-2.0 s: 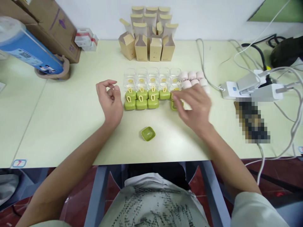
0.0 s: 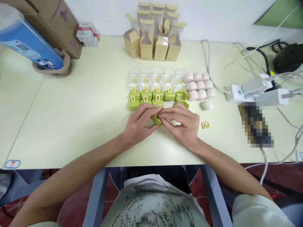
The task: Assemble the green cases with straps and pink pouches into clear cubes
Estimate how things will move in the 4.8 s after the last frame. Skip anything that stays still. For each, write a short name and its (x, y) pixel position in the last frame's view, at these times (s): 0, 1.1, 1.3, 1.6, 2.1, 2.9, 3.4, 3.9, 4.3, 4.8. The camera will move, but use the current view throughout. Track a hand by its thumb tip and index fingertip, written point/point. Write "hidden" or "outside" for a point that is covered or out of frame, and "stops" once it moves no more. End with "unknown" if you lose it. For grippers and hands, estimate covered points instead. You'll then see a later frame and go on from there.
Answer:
left hand: (161, 118)/(164, 110) (166, 122)/(162, 108) (166, 124)/(163, 110) (166, 122)/(163, 108) (165, 120)/(164, 108) (167, 122)/(165, 108) (166, 121)/(166, 109) (165, 123)/(166, 108) (167, 126)/(168, 107) (164, 121)/(164, 100)
right hand: (160, 115)/(156, 119) (164, 117)/(156, 123) (164, 117)/(157, 124) (165, 115)/(157, 121) (167, 116)/(156, 120) (167, 115)/(160, 118) (164, 117)/(159, 119) (165, 115)/(158, 120) (162, 115)/(159, 118) (164, 114)/(159, 112)

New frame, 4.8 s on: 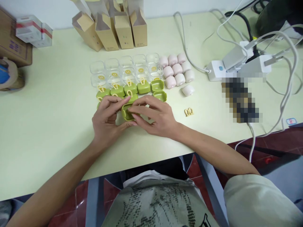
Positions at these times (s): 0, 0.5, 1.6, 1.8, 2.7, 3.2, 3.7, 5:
green case: (128, 112) (130, 110) (120, 101) (125, 105) (133, 109) (128, 108) (131, 110) (135, 118)
left hand: (136, 120)/(129, 97) (139, 118)/(131, 108) (126, 110)/(120, 98) (131, 113)/(122, 102) (136, 116)/(130, 109) (131, 115)/(127, 107) (134, 118)/(127, 110) (125, 115)/(123, 118)
right hand: (134, 112)/(128, 112) (133, 109)/(135, 100) (139, 105)/(135, 103) (139, 107)/(129, 107) (138, 116)/(136, 119) (137, 116)/(130, 120) (139, 108)/(134, 104) (133, 123)/(123, 115)

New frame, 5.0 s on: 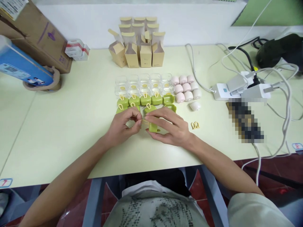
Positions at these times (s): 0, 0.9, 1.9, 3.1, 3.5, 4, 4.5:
green case: (153, 124) (160, 104) (158, 109) stops
green case: (170, 108) (170, 108) (170, 108) (169, 111) (156, 133) (144, 142) (137, 143)
green case: (169, 99) (169, 99) (169, 99) (168, 101) (154, 120) (146, 126) (145, 129)
yellow loop strap: hidden (159, 98) (159, 105) stops
left hand: (142, 121)/(140, 123) (145, 114)/(149, 114) (142, 114)/(145, 111) (116, 100)/(117, 98) (112, 98)/(113, 98) (147, 146)/(145, 136) (139, 147)/(135, 146)
right hand: (149, 129)/(145, 120) (160, 110)/(159, 104) (160, 110)/(154, 109) (175, 104)/(166, 95) (159, 123)/(152, 119) (154, 127)/(154, 125) (196, 127)/(197, 122)

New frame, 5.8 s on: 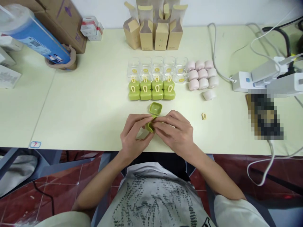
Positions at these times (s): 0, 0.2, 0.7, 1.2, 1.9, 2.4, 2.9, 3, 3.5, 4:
green case: (151, 125) (154, 126) (161, 100) (158, 103) (171, 103) (169, 108) (180, 85) (191, 75) (180, 85) (179, 84)
yellow loop strap: hidden hidden hidden hidden (161, 102) (159, 106) (187, 74) (192, 68) (181, 79) (180, 79)
left hand: (152, 127)/(155, 120) (156, 124)/(161, 118) (168, 103)/(169, 90) (164, 109)/(167, 98) (160, 105)/(159, 104) (159, 106)/(157, 108) (142, 89)/(144, 86) (128, 75)/(129, 76) (127, 78)/(124, 76) (127, 79)/(123, 76)
right hand: (154, 125)/(149, 129) (157, 123)/(152, 127) (168, 98)/(160, 106) (165, 101)/(160, 109) (164, 107)/(164, 98) (163, 113)/(166, 102) (180, 92)/(184, 83) (187, 84)/(191, 76) (181, 90)/(178, 86) (189, 84)/(189, 83)

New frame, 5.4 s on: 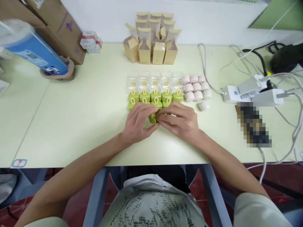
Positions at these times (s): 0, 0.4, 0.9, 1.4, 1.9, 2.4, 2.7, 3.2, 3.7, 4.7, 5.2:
green case: (153, 117) (157, 120) (156, 118) (157, 119) (167, 119) (163, 116) (172, 107) (182, 110) (179, 107) stops
yellow loop strap: hidden hidden hidden hidden (158, 118) (154, 112) (171, 98) (183, 104) (180, 102) stops
left hand: (162, 122)/(160, 110) (164, 122)/(163, 115) (167, 125)/(159, 111) (168, 126)/(162, 115) (159, 120)/(159, 116) (154, 113)/(155, 114) (142, 103)/(144, 96) (127, 91)/(123, 90) (127, 97)/(124, 91) (120, 89)/(117, 92) (122, 94)/(119, 95)
right hand: (158, 119)/(156, 123) (158, 116)/(155, 122) (164, 117)/(156, 123) (164, 114)/(161, 117) (162, 122)/(161, 111) (168, 116)/(162, 109) (179, 114)/(177, 103) (185, 113)/(183, 108) (185, 112)/(179, 106) (213, 120)/(210, 126) unknown

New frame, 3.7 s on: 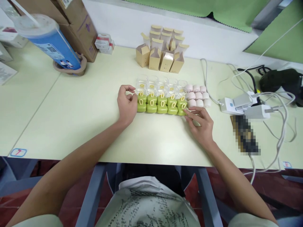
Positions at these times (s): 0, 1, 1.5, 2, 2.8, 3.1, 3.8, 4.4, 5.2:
green case with yellow strap: (142, 107) (142, 107) (142, 107) (142, 107) (142, 107) (135, 117) (164, 122) (163, 125) (164, 126)
pale pink pouch: (204, 113) (204, 113) (204, 113) (204, 113) (207, 120) (225, 113) (175, 122) (169, 125) (168, 125)
left hand: (134, 97)/(133, 91) (130, 89)/(127, 91) (131, 94)/(127, 94) (138, 103)/(134, 105) (141, 112)/(142, 108) (137, 121)/(135, 117) (169, 131)/(166, 117) (167, 131)/(161, 122) (167, 136)/(161, 123)
right hand: (187, 116)/(183, 110) (213, 125)/(209, 130) unknown

